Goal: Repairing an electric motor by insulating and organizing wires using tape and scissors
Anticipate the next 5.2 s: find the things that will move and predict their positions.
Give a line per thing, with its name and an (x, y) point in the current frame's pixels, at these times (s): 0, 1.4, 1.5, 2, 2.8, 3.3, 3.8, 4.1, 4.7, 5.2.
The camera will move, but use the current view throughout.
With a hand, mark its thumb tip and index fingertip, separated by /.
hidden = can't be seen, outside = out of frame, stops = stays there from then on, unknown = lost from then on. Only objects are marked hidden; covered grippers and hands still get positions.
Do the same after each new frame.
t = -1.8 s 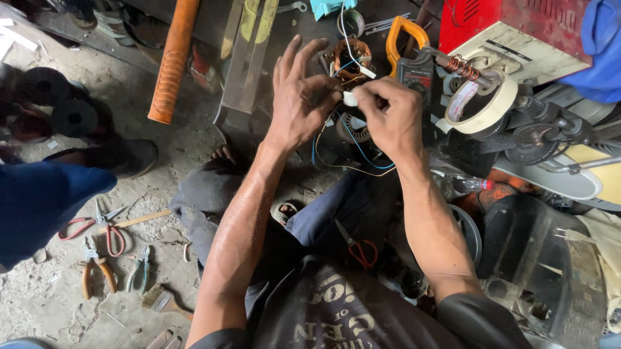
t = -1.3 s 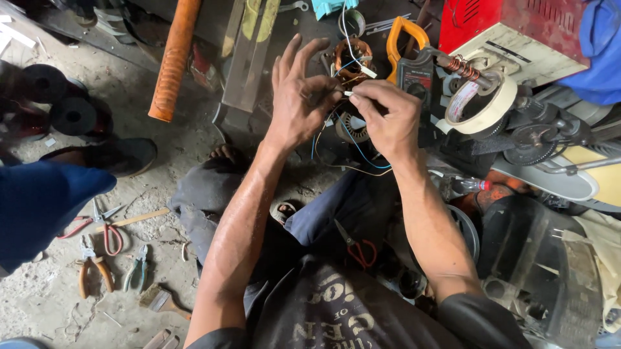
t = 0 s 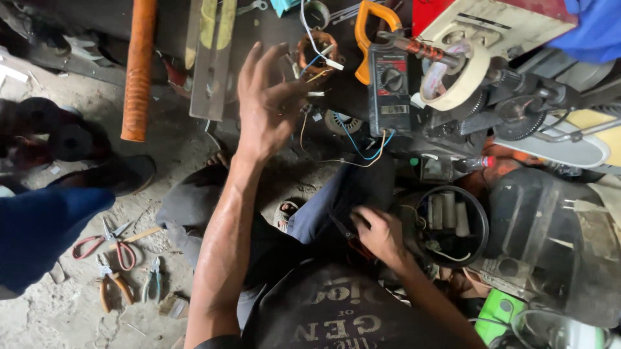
red-handled scissors: (356, 242) (447, 172) (449, 170) (391, 228) (361, 247) stops
small piece of masking tape: hidden (409, 135) (412, 139) (379, 157) (376, 112) (366, 67) (347, 82) (345, 76) (335, 80) (328, 80)
left hand: (304, 99)/(309, 91) (400, 147)/(395, 149) (404, 149)/(400, 152) (374, 161)/(372, 169) (326, 107)/(289, 64) (302, 89)/(287, 27) (305, 86)/(301, 71) (303, 85)/(301, 77) (305, 87)/(305, 80) (308, 85)/(303, 73)
right hand: (355, 218)/(355, 210) (440, 185)/(465, 184) (443, 182)/(469, 181) (393, 236)/(393, 222) (379, 118)/(379, 99) (367, 79)/(362, 66) (348, 93)/(342, 85) (345, 86)/(343, 78) (339, 89)/(343, 84) (331, 87)/(333, 84)

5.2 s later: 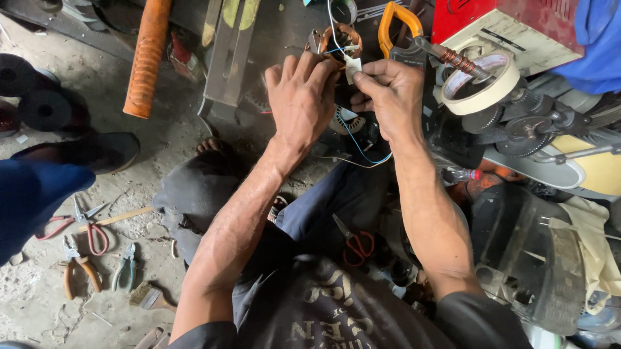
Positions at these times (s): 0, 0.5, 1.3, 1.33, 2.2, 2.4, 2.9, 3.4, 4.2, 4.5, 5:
copper-wound motor stator with lead wires: (339, 47) (339, 47) (346, 42) (346, 42) (354, 41) (352, 40) (348, 41) stops
left hand: (335, 73)/(332, 59) (343, 68)/(340, 60) (348, 62)/(360, 44) (349, 62)/(360, 46) (356, 61)/(353, 62) (352, 63)/(353, 60) (346, 69)/(349, 64) (346, 68)/(349, 65) (345, 70)/(351, 62) (346, 70)/(350, 62) (353, 68)/(348, 65)
right hand: (356, 77)/(358, 74) (359, 76)/(359, 76) (361, 75)/(361, 71) (361, 75)/(361, 71) (364, 76)/(362, 74) (362, 78)/(362, 74) (368, 66)/(363, 55) (369, 66)/(358, 61) (362, 66)/(371, 72) (361, 62)/(362, 57) (362, 70)/(365, 54)

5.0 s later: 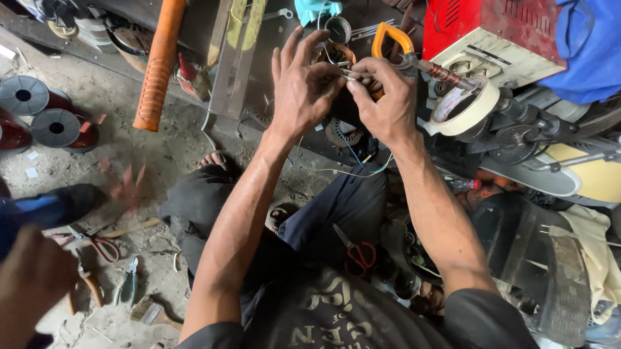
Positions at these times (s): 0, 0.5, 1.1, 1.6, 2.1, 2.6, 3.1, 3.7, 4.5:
red-handled scissors: (356, 250) (356, 250) (356, 250) (356, 250) (356, 250) (356, 250) (356, 250) (344, 245) (442, 210)
left hand: (346, 83)/(341, 79) (349, 85)/(330, 57) (356, 87)/(327, 50) (340, 82)/(340, 76) (342, 87)/(348, 78) (342, 85)/(344, 81) (352, 85)/(351, 74) (423, 144)/(419, 124) (414, 156)/(410, 161)
right hand: (353, 84)/(355, 69) (359, 82)/(354, 83) (351, 87)/(351, 76) (354, 89)/(361, 89) (358, 84)/(357, 77) (353, 82)/(355, 82) (348, 192)/(349, 189) (343, 265)/(356, 247) (423, 212)/(427, 204)

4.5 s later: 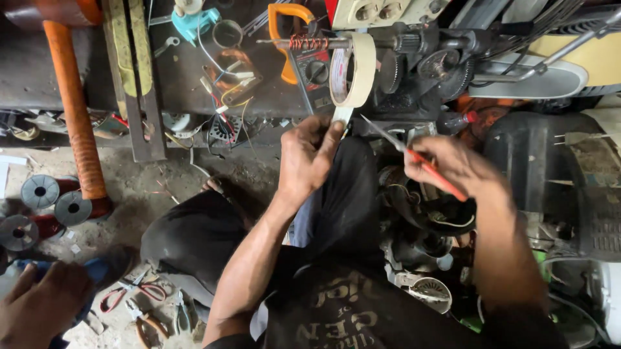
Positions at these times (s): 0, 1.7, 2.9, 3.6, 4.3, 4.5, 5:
red-handled scissors: (419, 160) hidden (354, 235) stops
roll of masking tape: (352, 71) (352, 71) (352, 71) (277, 48) (238, 137) (278, 121) outside
small piece of masking tape: (342, 116) (293, 140) (285, 113) stops
left hand: (338, 127)/(341, 132) (302, 139)/(302, 146) (294, 114)/(283, 118) (268, 145)/(275, 156) (163, 139)/(186, 155) (164, 144)/(186, 159) (164, 149)/(184, 161)

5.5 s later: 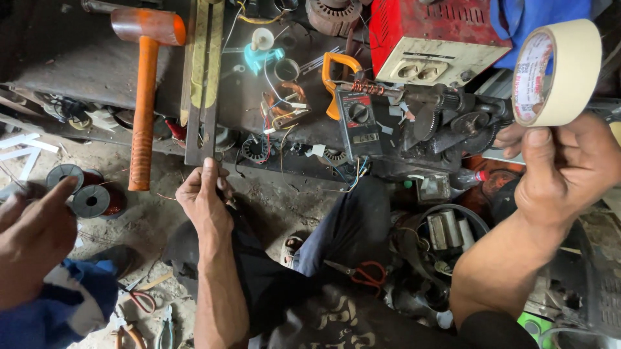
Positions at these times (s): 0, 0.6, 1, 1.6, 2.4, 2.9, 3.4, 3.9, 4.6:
roll of masking tape: (556, 74) (479, 24) (462, 10) stops
copper-wound motor stator with lead wires: (285, 103) (285, 103) (285, 103) (285, 103) (285, 103) (277, 109) stops
left hand: (207, 162)/(220, 174) (214, 158)/(226, 168) (253, 145)/(249, 146) (288, 135)/(253, 105) (275, 139)/(250, 107) (277, 126)/(276, 121) (277, 131)/(274, 123) stops
right hand: (537, 125)/(547, 111) (497, 22)/(510, 15) (347, 170)/(345, 150) (333, 130)/(319, 104) (310, 120)/(301, 106) (294, 122)/(295, 122) (291, 110)/(283, 105) (295, 120)/(288, 121) (290, 121)/(287, 119)

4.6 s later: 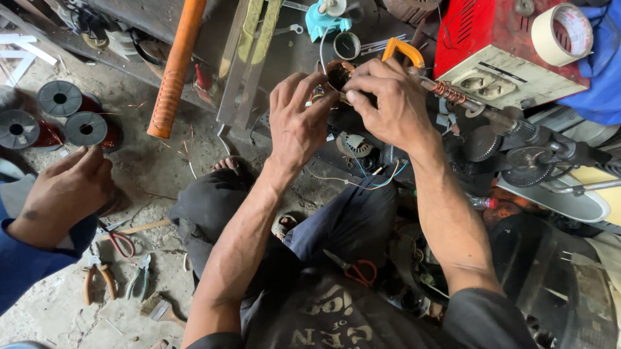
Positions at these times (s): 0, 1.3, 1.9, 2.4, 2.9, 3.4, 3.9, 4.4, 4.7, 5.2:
left hand: (331, 103)/(337, 92) (319, 92)/(320, 85) (331, 92)/(328, 84) (324, 91)/(322, 85) (316, 99)/(317, 83) (315, 80)/(324, 66) (317, 76)/(324, 62) (312, 76)/(317, 69) (317, 86)/(322, 76) (318, 105)/(310, 91)

